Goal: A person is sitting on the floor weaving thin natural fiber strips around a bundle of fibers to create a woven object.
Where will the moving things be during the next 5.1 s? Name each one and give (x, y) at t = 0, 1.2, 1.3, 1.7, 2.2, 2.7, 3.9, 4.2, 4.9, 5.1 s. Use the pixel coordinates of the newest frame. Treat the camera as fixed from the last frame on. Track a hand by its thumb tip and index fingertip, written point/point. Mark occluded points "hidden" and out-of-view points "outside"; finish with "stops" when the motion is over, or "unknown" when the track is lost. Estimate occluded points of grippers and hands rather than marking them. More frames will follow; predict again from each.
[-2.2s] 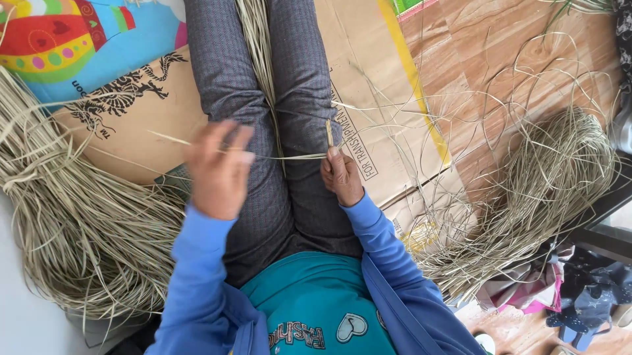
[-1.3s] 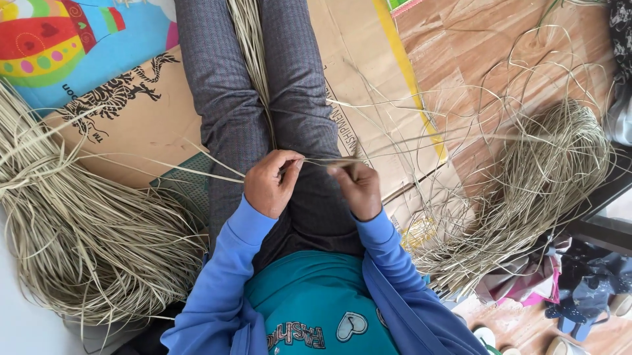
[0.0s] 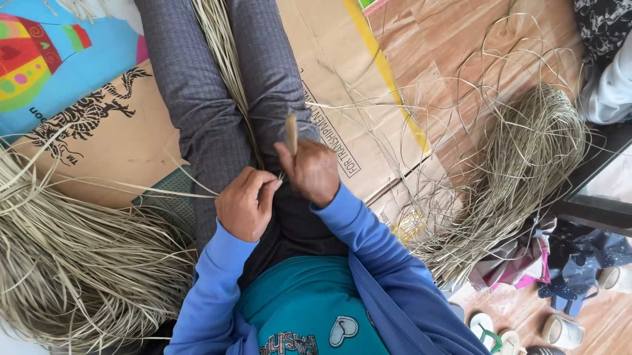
flat bamboo scraper stick: (291, 138) (317, 157) (315, 155) (317, 150) (303, 151) (303, 145) stops
pair of thin fiber strips: (281, 177) (280, 172) (283, 171) (287, 166) (281, 159) (277, 160) (272, 157) (271, 156) (275, 163) (276, 162)
left hand: (278, 179)/(272, 182) (277, 172)/(276, 176) (279, 172)/(278, 176) (278, 170)/(280, 168) (281, 160)/(281, 151) (214, 107)/(213, 95) (268, 152)/(264, 148) (266, 145)/(262, 143) (228, 105)/(225, 103) (219, 95)/(222, 92)
right hand: (277, 145)/(298, 162) (293, 173)/(291, 173) (288, 176)/(289, 171) (288, 165)/(283, 164) (281, 167)/(285, 170) (280, 161)/(283, 165) (277, 157)/(279, 165) (279, 159)/(281, 165) (279, 166)/(282, 170) (280, 164)/(282, 168)

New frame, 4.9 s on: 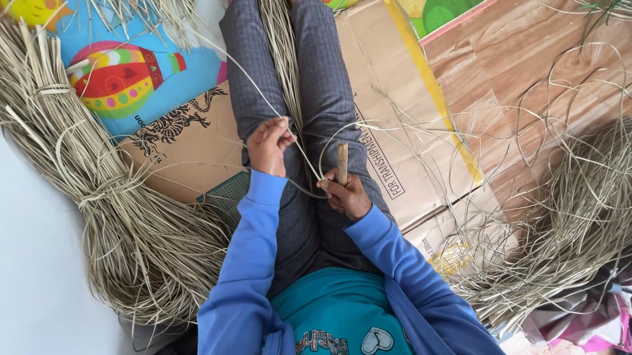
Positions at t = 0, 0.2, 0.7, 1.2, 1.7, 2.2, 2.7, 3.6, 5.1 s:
flat bamboo scraper stick: (343, 166) (346, 163) (349, 157) (347, 158) (343, 160) (345, 160) (340, 163) (340, 167) (351, 154)
left hand: (284, 122)/(283, 121) (278, 114)/(281, 111) (318, 169)/(319, 165) (319, 170)/(318, 167) (314, 163)/(316, 167) (318, 170)/(317, 166) (309, 156)/(307, 154) (275, 99)/(273, 98) (325, 164)/(327, 167)
right hand: (324, 182)/(326, 186) (325, 180)/(326, 184) (328, 175)/(327, 178) (327, 175)/(329, 181) (324, 177)/(328, 186) (325, 176)/(329, 185) (320, 182)/(324, 189) (323, 187)/(325, 190) (337, 175)/(333, 178)

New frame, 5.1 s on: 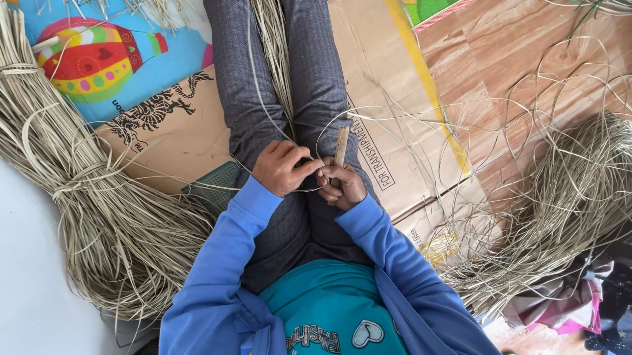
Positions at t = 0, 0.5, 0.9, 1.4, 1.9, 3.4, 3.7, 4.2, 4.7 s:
flat bamboo scraper stick: (341, 148) (338, 158) (333, 161) (335, 154) (331, 155) (323, 160) (328, 155) (345, 160) (362, 164)
pair of thin fiber strips: (318, 164) (316, 176) (312, 179) (310, 165) (308, 163) (299, 175) (303, 168) (320, 167) (331, 164)
left hand: (315, 158)/(318, 160) (287, 131)/(285, 130) (231, 65)/(234, 65) (298, 146)/(291, 136) (306, 162)/(304, 158) outside (261, 102)/(238, 82) (319, 179)/(316, 166) (327, 173)/(322, 168)
right hand: (327, 170)/(323, 172) (322, 182)/(320, 184) (319, 185)/(319, 184) (313, 167)/(311, 171) (309, 170)/(311, 178) (310, 180)/(308, 179) (307, 173)/(307, 179) (323, 165)/(318, 164) (333, 163)/(329, 163)

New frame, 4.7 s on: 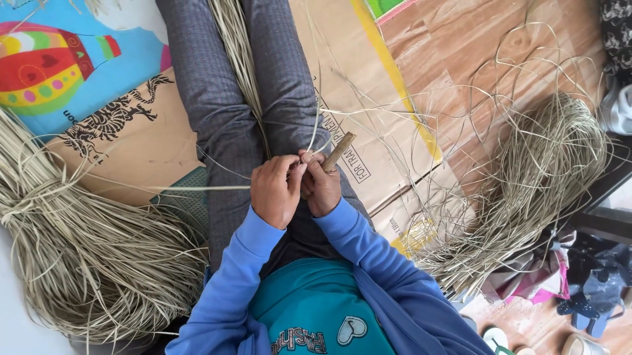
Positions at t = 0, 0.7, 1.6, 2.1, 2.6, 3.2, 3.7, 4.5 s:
flat bamboo scraper stick: (337, 154) (380, 143) (341, 153) (317, 142) (382, 99) (391, 125) (311, 164) (394, 99)
pair of thin fiber strips: (306, 157) (309, 154) (315, 163) (307, 162) (307, 179) (329, 175) (300, 171) (314, 185)
left hand: (303, 166)/(297, 161) (297, 159)/(292, 162) (310, 167)/(306, 169) (308, 170)/(306, 175) (296, 203)/(292, 206) (310, 186)/(308, 188) (300, 179)/(298, 182) (290, 215)/(291, 225)
right hand: (308, 155)/(304, 155) (352, 141)/(348, 139) (332, 145)/(318, 157) (311, 146)/(321, 162) (377, 99)/(377, 122) (381, 115)/(381, 113) (301, 163)/(319, 166) (389, 97)/(388, 120)

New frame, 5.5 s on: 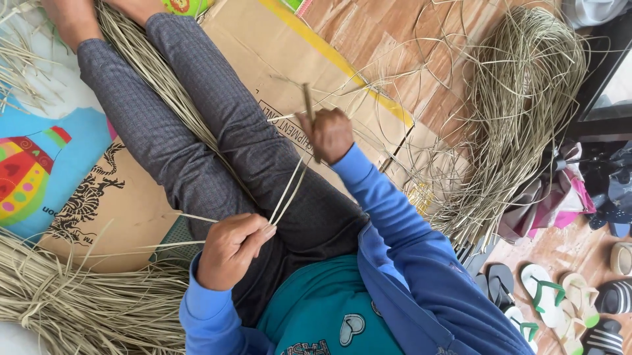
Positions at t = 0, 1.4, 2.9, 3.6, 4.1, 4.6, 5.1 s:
flat bamboo scraper stick: (310, 118) (328, 105) (358, 92) (262, 176) (272, 176) (360, 138) (252, 185)
pair of thin fiber strips: (286, 197) (270, 208) (258, 185) (251, 187) (237, 193) (224, 193) (251, 197)
left hand: (273, 223)/(261, 248) (241, 262)/(235, 276) (232, 230)/(236, 239) (238, 195)/(246, 208) (221, 197)/(221, 212) (184, 206)/(189, 216) (242, 202)/(243, 215)
right hand: (296, 115)/(315, 131) (317, 104)/(330, 122) (340, 96)/(347, 110) (270, 185)/(271, 201) (282, 170)/(294, 200) (368, 142)/(360, 155) (263, 186)/(276, 212)

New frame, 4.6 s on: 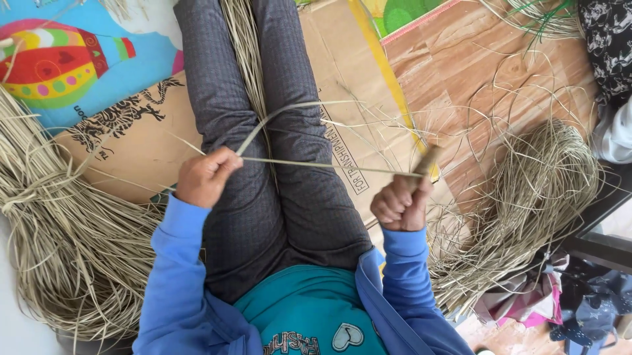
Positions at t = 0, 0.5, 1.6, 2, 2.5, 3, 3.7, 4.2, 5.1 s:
flat bamboo scraper stick: (423, 168) (305, 165) (287, 170) (290, 165) (376, 157) (312, 167) (364, 154) (305, 167) (299, 167)
pair of thin fiber strips: (281, 161) (305, 176) (297, 180) (299, 184) (289, 168) (301, 176) (296, 162) (292, 165) (305, 176)
left hand: (239, 156)/(236, 167) (304, 175)/(296, 188) (291, 180)/(290, 191) (293, 181)/(284, 197) (244, 170)/(236, 185) (289, 176)/(284, 189) (250, 161)/(247, 172) (283, 170)/(277, 186) (300, 178)/(301, 190)
right hand: (429, 174)/(414, 182) (315, 171)/(313, 199) (302, 179)/(294, 208) (299, 173)/(300, 201) (389, 158)/(384, 188) (309, 177)/(310, 188) (377, 158)/(377, 185) (305, 184)/(305, 192) (308, 183)/(302, 200)

